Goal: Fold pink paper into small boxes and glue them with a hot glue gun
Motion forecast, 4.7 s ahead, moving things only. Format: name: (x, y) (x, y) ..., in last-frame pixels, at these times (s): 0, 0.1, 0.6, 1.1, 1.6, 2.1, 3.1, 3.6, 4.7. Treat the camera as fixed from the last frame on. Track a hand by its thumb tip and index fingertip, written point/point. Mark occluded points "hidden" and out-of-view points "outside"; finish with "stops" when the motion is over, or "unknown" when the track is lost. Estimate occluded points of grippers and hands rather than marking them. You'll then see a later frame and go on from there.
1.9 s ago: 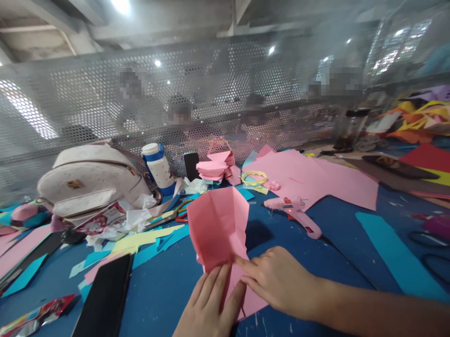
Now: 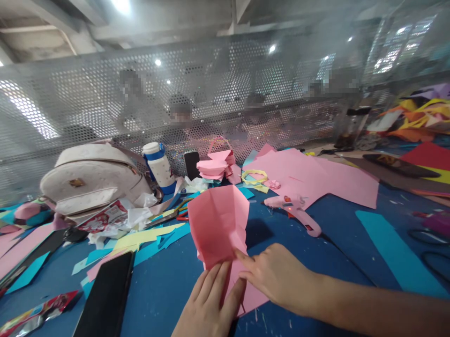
left hand: (243, 326)/(243, 276) (239, 315)/(244, 278) (225, 297)/(237, 279) (222, 294)/(235, 277) (241, 326)/(236, 277) (240, 323)/(236, 277) (235, 324)/(236, 276) (233, 324)/(237, 278) (238, 320)/(238, 278)
right hand: (245, 273)/(235, 254) (245, 272)/(233, 251) (242, 277)/(230, 259) (241, 277)/(226, 257) (242, 283)/(233, 250) (241, 276)/(234, 247) (260, 264)/(239, 243) (261, 265)/(239, 243) (262, 266)/(235, 240)

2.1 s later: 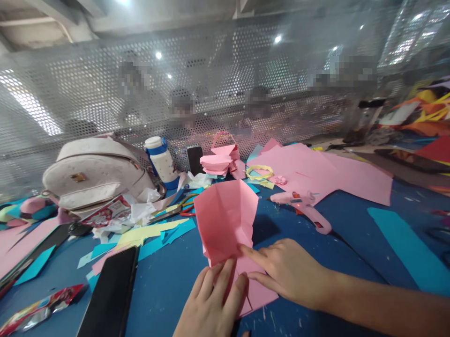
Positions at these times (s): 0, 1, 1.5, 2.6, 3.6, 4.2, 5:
partly folded pink paper box: (229, 240) (230, 240) (230, 240) (232, 241) (228, 241) (230, 250) (225, 250)
left hand: (247, 321)/(243, 275) (242, 322)/(244, 273) (241, 321)/(244, 275) (245, 318)/(245, 275) (233, 289)/(242, 274) (194, 264)/(189, 255) (205, 256)/(202, 229)
right hand: (248, 273)/(240, 244) (267, 261)/(245, 240) (269, 262)/(245, 240) (269, 263)/(241, 236) (252, 272)/(238, 251) (264, 220)/(278, 237) (253, 248)/(247, 247)

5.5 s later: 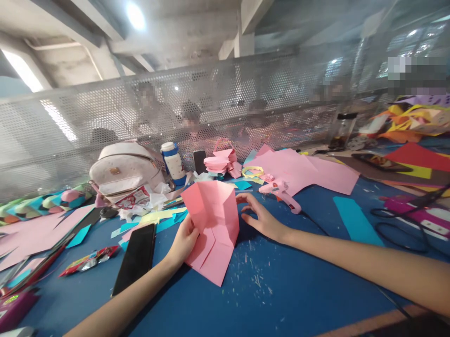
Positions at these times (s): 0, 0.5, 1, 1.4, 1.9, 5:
left hand: (203, 227)/(206, 215) (203, 220)/(207, 217) (207, 223)/(211, 221) (210, 228)/(210, 211) (188, 238)/(183, 216) (192, 225)/(189, 214)
right hand: (240, 213)/(236, 201) (239, 224)/(228, 206) (241, 243)/(225, 208) (238, 246)/(224, 209) (237, 243)/(224, 211) (239, 246)/(225, 208)

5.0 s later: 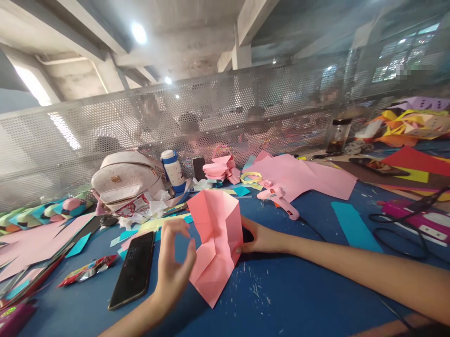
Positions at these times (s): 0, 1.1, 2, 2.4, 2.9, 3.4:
partly folded pink paper box: (216, 242) (225, 234) (222, 233) stops
left hand: (189, 233)/(186, 222) (209, 225)/(206, 226) (206, 235)/(209, 215) (212, 250)/(212, 250) (219, 262)/(227, 257) (219, 261)/(226, 256)
right hand: (235, 254)/(222, 215) (237, 213)/(231, 208) (235, 235)/(231, 215) (234, 238)/(234, 220) (234, 238)/(229, 213) (235, 237)/(230, 215)

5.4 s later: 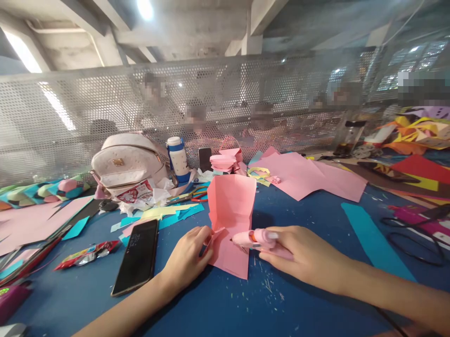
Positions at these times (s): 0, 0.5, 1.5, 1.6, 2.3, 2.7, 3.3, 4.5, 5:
pink hot glue gun: hidden (239, 231) (243, 232) (244, 233) (248, 230) (249, 229) (249, 230) hidden (288, 199)
left hand: (209, 244)/(213, 244) (206, 243)/(210, 242) (207, 245)/(210, 245) (207, 245)/(210, 244) (207, 246)/(211, 245) (207, 246)/(214, 244) (209, 252)/(220, 243) (237, 273)/(236, 256) (234, 268)/(233, 257)

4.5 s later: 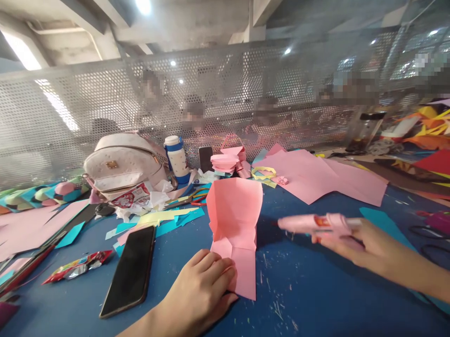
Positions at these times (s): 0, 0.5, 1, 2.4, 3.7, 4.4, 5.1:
partly folded pink paper box: (235, 236) (235, 238) (231, 231) (224, 226) stops
left hand: (241, 297)/(239, 274) (237, 291)/(236, 276) (241, 287)/(239, 289) (223, 274)/(229, 272) stops

